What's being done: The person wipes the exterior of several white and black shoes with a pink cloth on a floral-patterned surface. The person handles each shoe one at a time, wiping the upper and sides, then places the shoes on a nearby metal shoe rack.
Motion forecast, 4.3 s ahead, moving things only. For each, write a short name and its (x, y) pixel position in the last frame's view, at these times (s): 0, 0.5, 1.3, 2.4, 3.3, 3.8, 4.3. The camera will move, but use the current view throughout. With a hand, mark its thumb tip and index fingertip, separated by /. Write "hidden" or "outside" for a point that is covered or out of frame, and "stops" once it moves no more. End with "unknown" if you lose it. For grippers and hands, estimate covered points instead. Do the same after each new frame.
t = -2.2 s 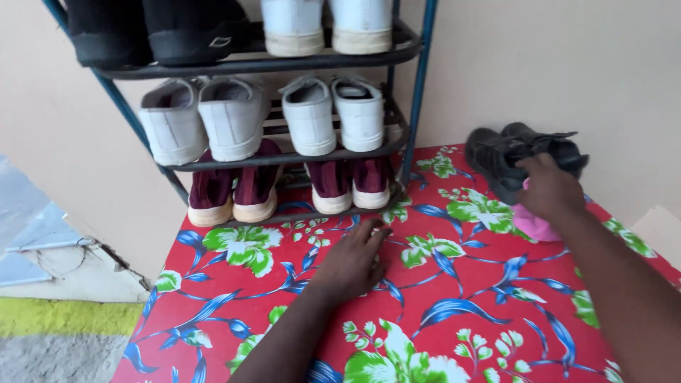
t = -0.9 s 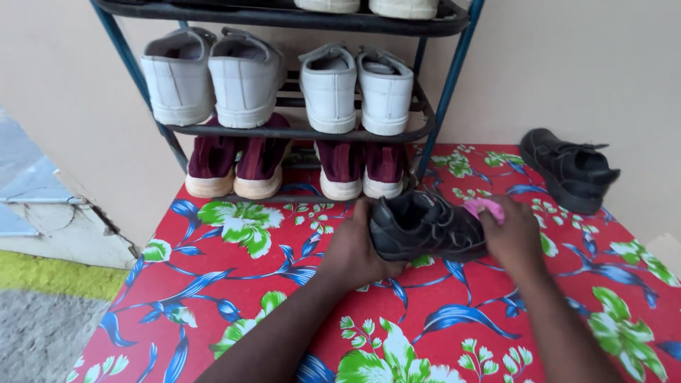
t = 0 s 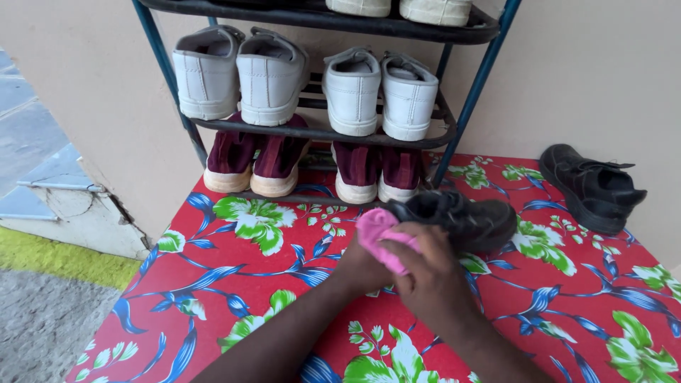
black leather shoe: (452, 221) (445, 236) (461, 225) (462, 248) (423, 212) (432, 232) (434, 239)
pink cloth: (383, 237) (509, 225) (440, 251) (505, 218) (435, 234) (496, 226) (489, 219)
left hand: (414, 274)/(414, 241) (415, 285)/(402, 206) (409, 259)/(450, 231) (407, 258)/(449, 229) (405, 268)/(389, 204) (407, 280)/(390, 208) (409, 287)/(404, 209)
right hand: (397, 266)/(386, 242) (515, 227)/(511, 208) (451, 271)/(429, 265) (513, 223)/(504, 203) (416, 269)/(413, 252) (493, 213)/(497, 215) (496, 216)/(496, 213)

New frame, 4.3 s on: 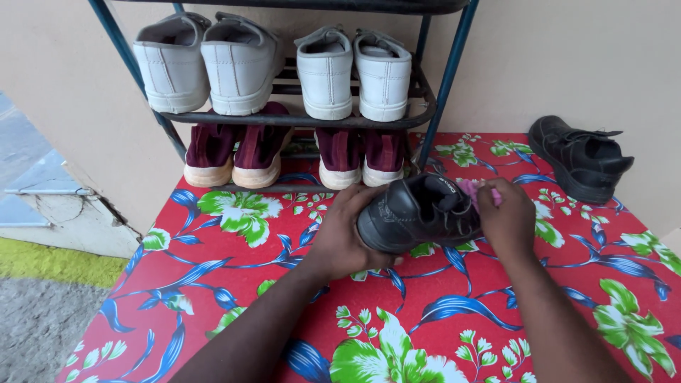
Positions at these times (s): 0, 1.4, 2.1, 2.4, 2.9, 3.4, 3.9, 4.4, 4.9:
black leather shoe: (418, 215) outside hidden hidden hidden hidden hidden hidden hidden
black leather shoe: (579, 159) (579, 159) (579, 159) (579, 131) (517, 172) (441, 208) (428, 206) (442, 205) (440, 192)
pink cloth: (477, 191) (464, 206) (483, 197) (570, 217) (497, 204) (476, 204) (483, 198) (504, 202) (431, 196)
left hand: (396, 264)/(387, 187) outside unknown
right hand: (483, 188)/(484, 185) (478, 186)/(475, 189) (492, 183)/(515, 174) (572, 157)/(615, 125) (489, 213)/(495, 177) (499, 183)/(508, 172) (490, 201)/(508, 183) (516, 197)/(540, 186) (441, 215)/(451, 196)

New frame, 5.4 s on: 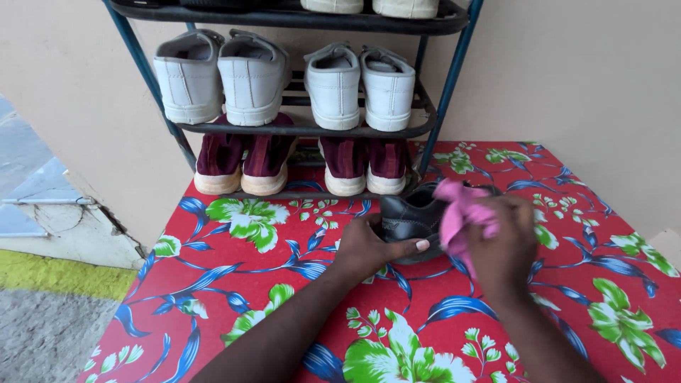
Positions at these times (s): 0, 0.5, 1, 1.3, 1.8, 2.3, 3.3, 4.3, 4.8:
black leather shoe: (428, 218) (454, 235) (451, 212) (435, 212) (415, 210) (412, 203) outside outside outside
pink cloth: (461, 216) (507, 205) (434, 244) (417, 259) (455, 234) (482, 223) (491, 220) stops
left hand: (422, 252)/(401, 230) (424, 284)/(433, 221) (407, 270)/(408, 198) (412, 260)/(369, 172) (411, 239)/(344, 183) (408, 235)/(375, 190) outside outside outside
right hand: (477, 224)/(483, 202) (513, 202)/(519, 186) (438, 266)/(428, 244) (422, 294)/(411, 289) (464, 242)/(454, 236) (485, 218)/(496, 191) outside outside outside

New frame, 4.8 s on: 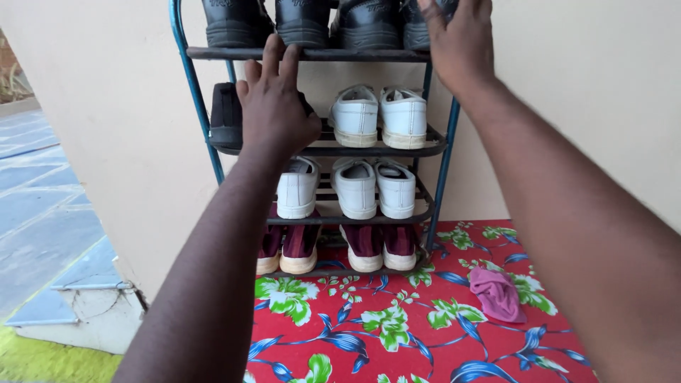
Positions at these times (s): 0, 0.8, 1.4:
left hand: (303, 122)/(292, 47) (304, 129)/(297, 47) (348, 197)/(326, 134)
right hand: (425, 4)/outside (411, 93)/(434, 21) (403, 117)/(439, 38)

